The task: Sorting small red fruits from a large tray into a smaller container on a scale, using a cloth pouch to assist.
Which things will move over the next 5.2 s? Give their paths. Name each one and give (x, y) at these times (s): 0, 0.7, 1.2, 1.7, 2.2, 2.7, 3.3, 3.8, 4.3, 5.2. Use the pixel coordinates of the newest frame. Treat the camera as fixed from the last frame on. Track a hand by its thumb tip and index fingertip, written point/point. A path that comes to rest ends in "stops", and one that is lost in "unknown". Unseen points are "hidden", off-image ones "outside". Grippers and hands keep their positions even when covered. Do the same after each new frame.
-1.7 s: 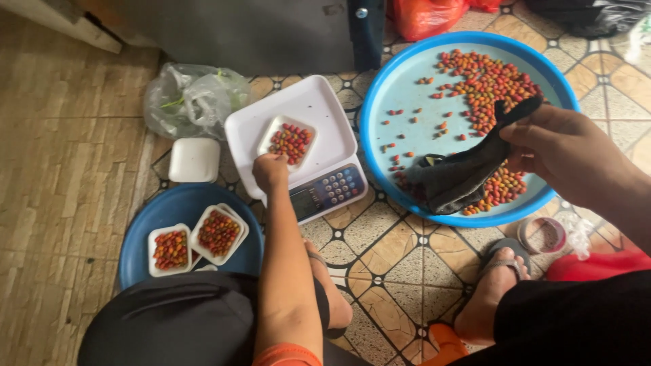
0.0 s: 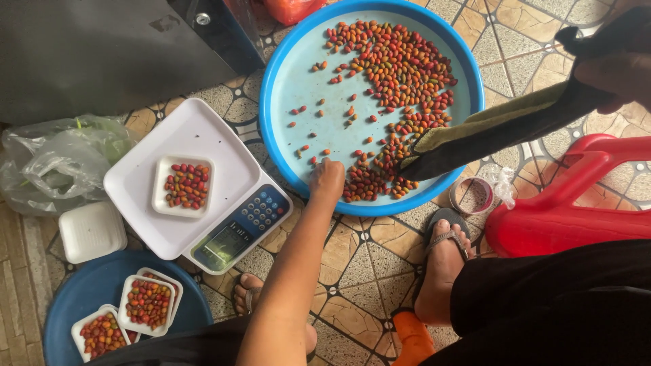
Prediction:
black cloth pouch: (503, 124) (496, 120) (495, 125) (493, 129) (486, 114) (488, 128) (411, 209) (414, 189) (413, 203) (422, 193)
left hand: (335, 178)/(336, 179) (326, 165)/(328, 170) (329, 176)/(321, 183) (349, 169)/(355, 162) (344, 172)/(348, 174) (389, 143)/(395, 140) (401, 170)/(412, 167) (400, 171)/(397, 168) (400, 173)/(394, 172) (416, 174)/(408, 162)
right hand: (607, 112)/(609, 75) (554, 81)/(549, 43) (551, 83)/(563, 92) (549, 76)/(558, 68) (559, 69)/(532, 57) (513, 75)/(508, 95) (401, 171)/(391, 161) (397, 164)/(393, 160) (393, 168)/(384, 158) (409, 150)/(405, 137)

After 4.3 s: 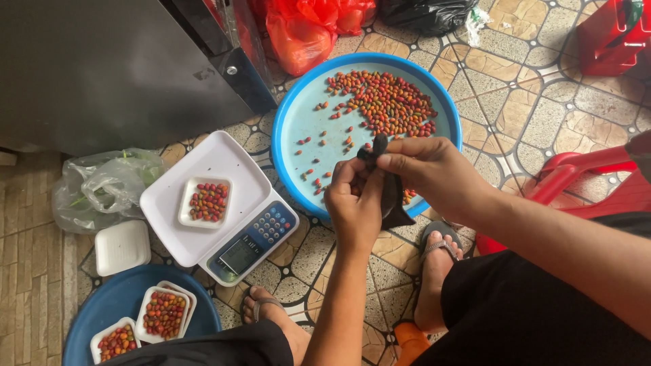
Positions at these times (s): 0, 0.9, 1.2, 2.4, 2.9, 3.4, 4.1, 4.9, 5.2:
black cloth pouch: (392, 191) (399, 185) (390, 193) (389, 194) (394, 191) (395, 190) (379, 174) (363, 163) (354, 161)
left hand: (380, 167)/(376, 167) (392, 167)/(386, 159) (383, 163)/(379, 157) (383, 165)/(376, 162) (385, 167)/(378, 160) (390, 169)/(380, 163) (367, 170)/(359, 168) (209, 221)/(209, 223) (212, 221)/(211, 218)
right hand: (373, 163)/(367, 157) (388, 153)/(384, 144) (379, 163)/(374, 154) (380, 161)/(376, 156) (387, 155)/(382, 151) (383, 153)/(378, 151) (377, 151)/(373, 144) (372, 120)/(374, 127) (363, 118)/(364, 123)

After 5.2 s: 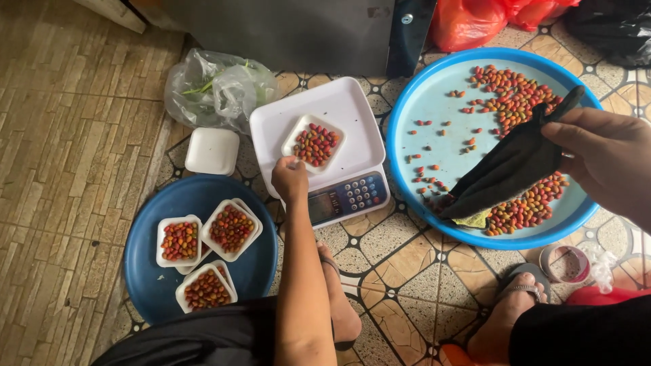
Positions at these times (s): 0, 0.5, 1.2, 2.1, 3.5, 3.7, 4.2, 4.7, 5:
black cloth pouch: (507, 168) (491, 154) (502, 178) (538, 201) (517, 206) (527, 201) (521, 201) (507, 199) (504, 199)
left hand: (299, 163)/(299, 159) (300, 151)/(295, 152) (477, 169)/(475, 147) (515, 171)/(506, 168) (497, 177)/(496, 174) (510, 181)/(507, 175) (508, 182)/(504, 169) (496, 170)/(490, 162) (388, 155)/(390, 149)
right hand: (547, 127)/(546, 133) (524, 114)/(525, 118) (508, 158)/(504, 152) (546, 165)/(542, 155) (517, 168)/(516, 164) (522, 165)/(521, 160) (520, 164)/(518, 159) (515, 167)/(516, 154) (525, 165)/(527, 172)

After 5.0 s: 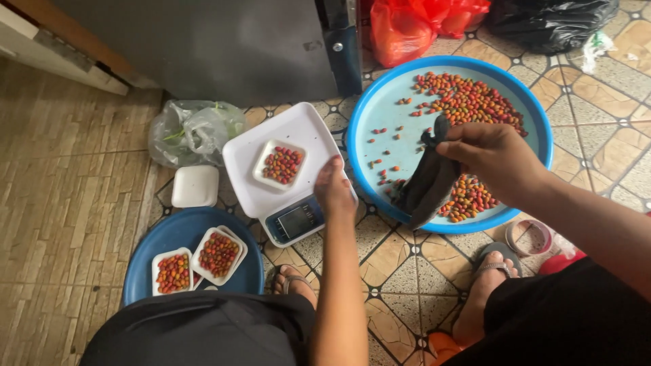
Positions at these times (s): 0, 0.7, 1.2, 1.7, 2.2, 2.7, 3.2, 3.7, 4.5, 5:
black cloth pouch: (430, 181) (430, 174) (430, 173) (454, 155) (435, 191) (452, 174) (448, 173) (445, 176) (451, 182) (435, 190)
small handful of red-orange fruits: hidden hidden hidden hidden hidden (443, 160) (436, 153) (431, 154) (445, 161) hidden
left hand: (340, 162)/(342, 157) (295, 172)/(298, 167) (301, 159)/(298, 156) (432, 168)/(435, 152) (431, 162)/(431, 156) (447, 168)/(441, 155) (433, 159)/(432, 151) (436, 159)/(428, 144) (449, 166)/(443, 156) (414, 160)/(410, 158)
right hand: (440, 148)/(442, 154) (444, 144)/(443, 149) (442, 142)/(444, 148) (460, 129)/(459, 135) (438, 162)/(433, 154) (447, 143)/(445, 137) (443, 143)/(439, 141) (438, 149)/(438, 148) (444, 150)/(443, 147) (439, 166)/(443, 169)

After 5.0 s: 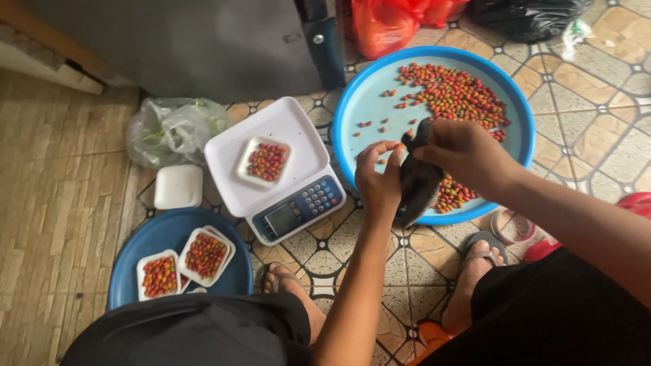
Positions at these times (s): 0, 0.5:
left hand: (397, 149)/(393, 147) (258, 171)/(257, 166)
right hand: (421, 154)/(426, 157) (437, 135)/(435, 136)

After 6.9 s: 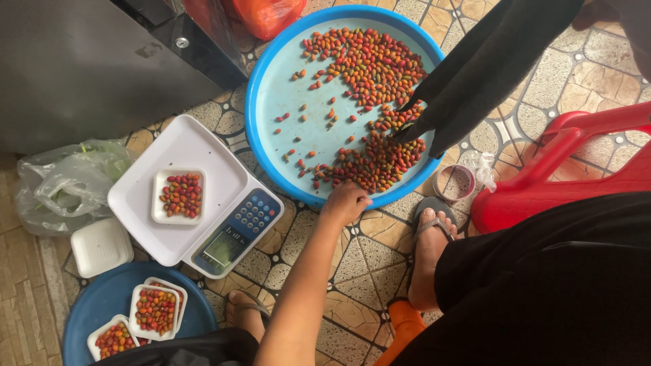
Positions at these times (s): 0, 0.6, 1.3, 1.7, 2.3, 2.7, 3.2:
black cloth pouch: hidden hidden (423, 102) (368, 156) (362, 172) (360, 172) (359, 167)
few small red fruits: hidden (357, 195) (360, 163) (340, 154) hidden hidden hidden
left hand: (369, 202)/(364, 200) (363, 202)/(365, 196) (360, 169)/(365, 151) (329, 152)/(330, 143) (349, 149)/(352, 137) (348, 148)/(349, 138) (336, 148)/(337, 136)

